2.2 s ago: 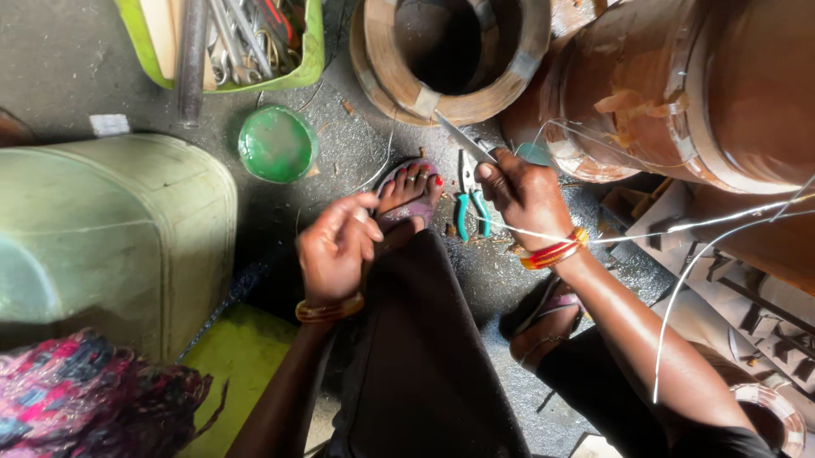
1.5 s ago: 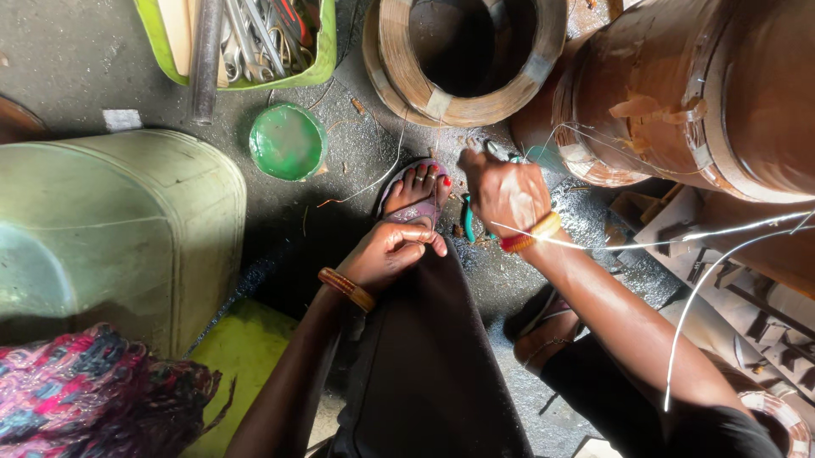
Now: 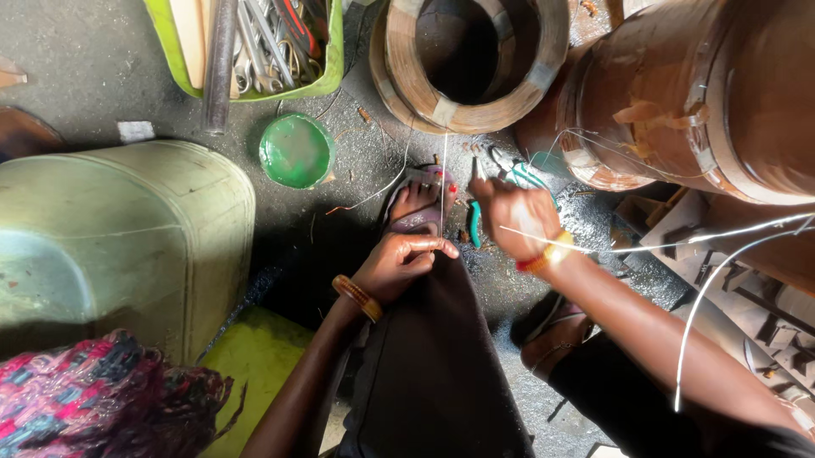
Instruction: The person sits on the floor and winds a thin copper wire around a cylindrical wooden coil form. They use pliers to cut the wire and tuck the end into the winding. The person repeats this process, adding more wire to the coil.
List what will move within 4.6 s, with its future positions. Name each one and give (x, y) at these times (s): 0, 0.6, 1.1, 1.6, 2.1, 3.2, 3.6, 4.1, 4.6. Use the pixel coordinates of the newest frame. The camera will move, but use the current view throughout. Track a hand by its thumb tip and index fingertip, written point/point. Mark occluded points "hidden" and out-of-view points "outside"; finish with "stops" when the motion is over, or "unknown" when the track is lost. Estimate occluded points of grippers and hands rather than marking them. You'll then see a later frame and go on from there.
flat metal scraping blade: (446, 177) (451, 134) (477, 168) (453, 142) (431, 174) (456, 152) (434, 188) (474, 150) (413, 201)
left hand: (431, 262)/(452, 254) (430, 258)/(448, 249) (371, 222)/(381, 198) (427, 240)/(435, 214) (434, 245)/(437, 223) (423, 244)/(435, 248) (417, 245)/(430, 256) (380, 230)/(387, 197) (396, 235)/(413, 224)
right hand: (492, 196)/(482, 189) (489, 170)/(483, 160) (491, 187)/(499, 199) (471, 176)/(472, 168) (483, 190)/(475, 183) (489, 189)/(481, 175) (472, 210)/(458, 195) (492, 170)/(497, 182) (462, 202)/(453, 187)

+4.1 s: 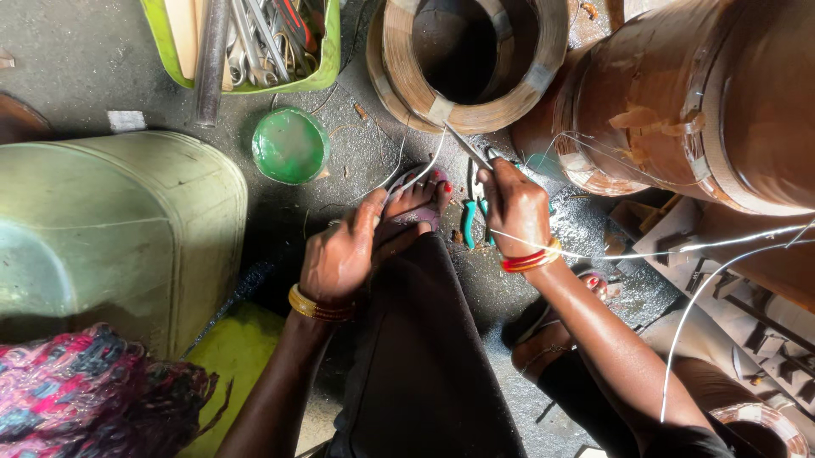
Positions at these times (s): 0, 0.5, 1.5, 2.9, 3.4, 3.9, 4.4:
flat metal scraping blade: (470, 150) (407, 200) (448, 136) (390, 214) (432, 153) (393, 214) (435, 168)
left hand: (373, 228)/(381, 195) (389, 234)/(406, 223) (407, 241)/(421, 243) (387, 236)/(391, 225) (397, 239)/(407, 243) (394, 237)/(406, 238) (398, 243)/(410, 245)
right hand: (487, 171)/(492, 183) (456, 203)/(448, 187) (471, 172)/(472, 177) (450, 223)/(432, 210) (466, 197)/(454, 179) (443, 213)/(427, 203) (457, 198)/(449, 190)

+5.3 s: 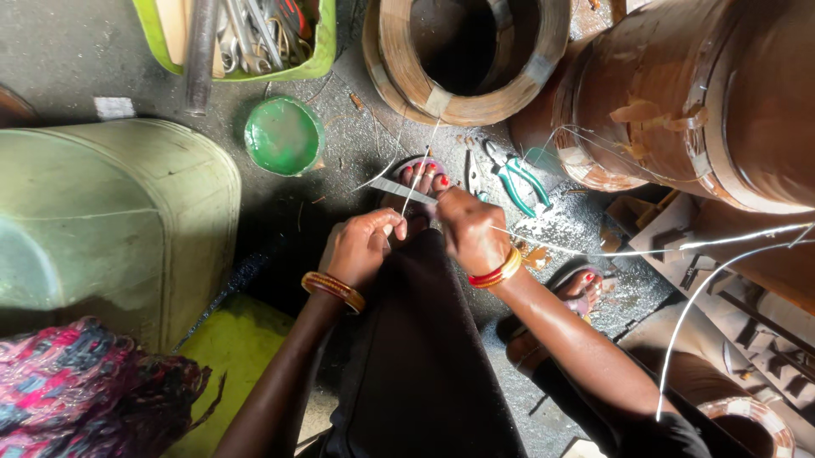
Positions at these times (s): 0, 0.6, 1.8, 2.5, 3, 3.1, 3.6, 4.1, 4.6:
flat metal scraping blade: (407, 192) (418, 166) (430, 177) (485, 181) hidden hidden hidden hidden hidden
left hand: (385, 226)/(398, 231) (398, 233)/(404, 238) (392, 240)/(406, 246) (379, 224)/(373, 203) (417, 81)/(428, 71) (419, 76)/(420, 76) (431, 61)/(423, 68) (435, 72)/(436, 77) (460, 71)/(456, 72)
right hand: (451, 196)/(449, 194) (460, 184)/(455, 179) (459, 207)/(446, 195) (496, 196)/(509, 180) (453, 159)/(444, 150) (443, 153)/(427, 148) (470, 129)/(459, 134) (476, 117)/(467, 125) (482, 117)/(468, 121)

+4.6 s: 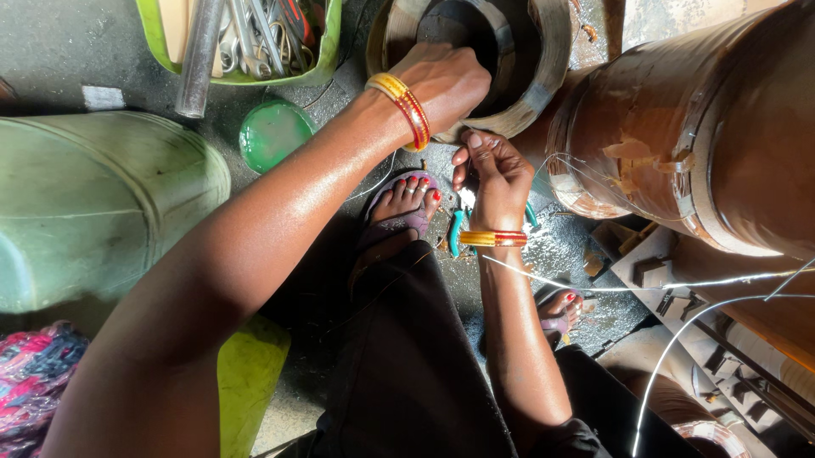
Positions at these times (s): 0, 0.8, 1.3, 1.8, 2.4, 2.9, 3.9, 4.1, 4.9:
copper wire coil with paper rims: (481, 59) (482, 57) (480, 46) outside outside (431, 37) (435, 78) stops
copper wire coil with paper rims: (448, 57) (448, 57) (448, 57) (465, 89) (438, 127) (492, 204) (432, 71) (427, 78) (448, 73)
left hand: (459, 90)/(454, 91) (456, 100)/(460, 107) (494, 144)/(488, 100) (470, 74)/(451, 19) outside (471, 115)/(457, 81) (374, 111)/(324, 72) (394, 110)/(322, 54) (446, 181)/(438, 188)
right hand: (477, 138)/(464, 140) (427, 176)/(418, 171) (451, 184)/(448, 172) (434, 152)/(449, 104) (420, 156)/(443, 146) (502, 217)/(508, 199) (428, 94)/(442, 71) (492, 115)/(518, 89) (460, 232)/(485, 216)

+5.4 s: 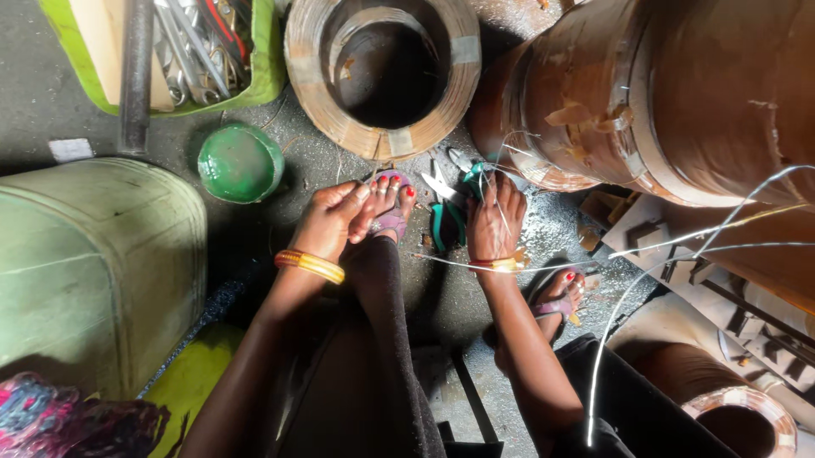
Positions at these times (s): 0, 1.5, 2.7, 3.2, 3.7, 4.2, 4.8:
copper wire coil with paper rims: (382, 70) (382, 70) (382, 70) (382, 70) (379, 66) (407, 61) (401, 67)
teal-handled cutting pliers: (476, 178) (385, 214) (452, 206) (451, 201) (449, 199) (450, 200) (393, 223)
left hand: (366, 188)/(370, 209) (358, 204)/(360, 201) (386, 162)/(387, 171) (377, 186)/(374, 199) (419, 155)/(405, 107) (394, 85)/(378, 74) (375, 139)/(358, 121)
right hand: (474, 198)/(495, 173) (378, 234)/(376, 220) (437, 216)/(450, 202) (429, 210)/(439, 196) (436, 215)/(449, 197) (440, 213)/(452, 199) (403, 242)/(411, 225)

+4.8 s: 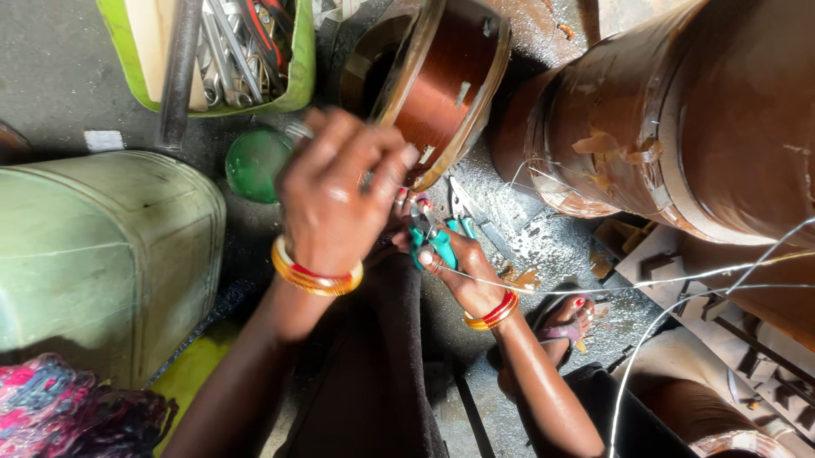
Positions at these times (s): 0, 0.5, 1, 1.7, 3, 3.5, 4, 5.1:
copper wire coil with paper rims: (439, 92) (439, 92) (439, 92) (439, 92) (439, 92) (439, 92) (423, 114) (445, 90)
teal-handled cutting pliers: (432, 240) (419, 242) (432, 222) (421, 216) (466, 219) (472, 215) (477, 203) (490, 193)
left hand: (405, 155)/(391, 137) (415, 185)/(411, 189) (413, 194)/(404, 199) (397, 197)/(388, 192) (426, 178)/(419, 175) (411, 73)/(345, 18) (416, 158)/(414, 133) (444, 126)/(440, 112)
right hand: (418, 256)/(426, 240) (398, 251)/(399, 225) (414, 236)/(415, 221) (404, 227)/(404, 210) (456, 227)/(471, 225) (468, 226)/(492, 205) (472, 221)/(500, 201) (479, 210)/(507, 193)

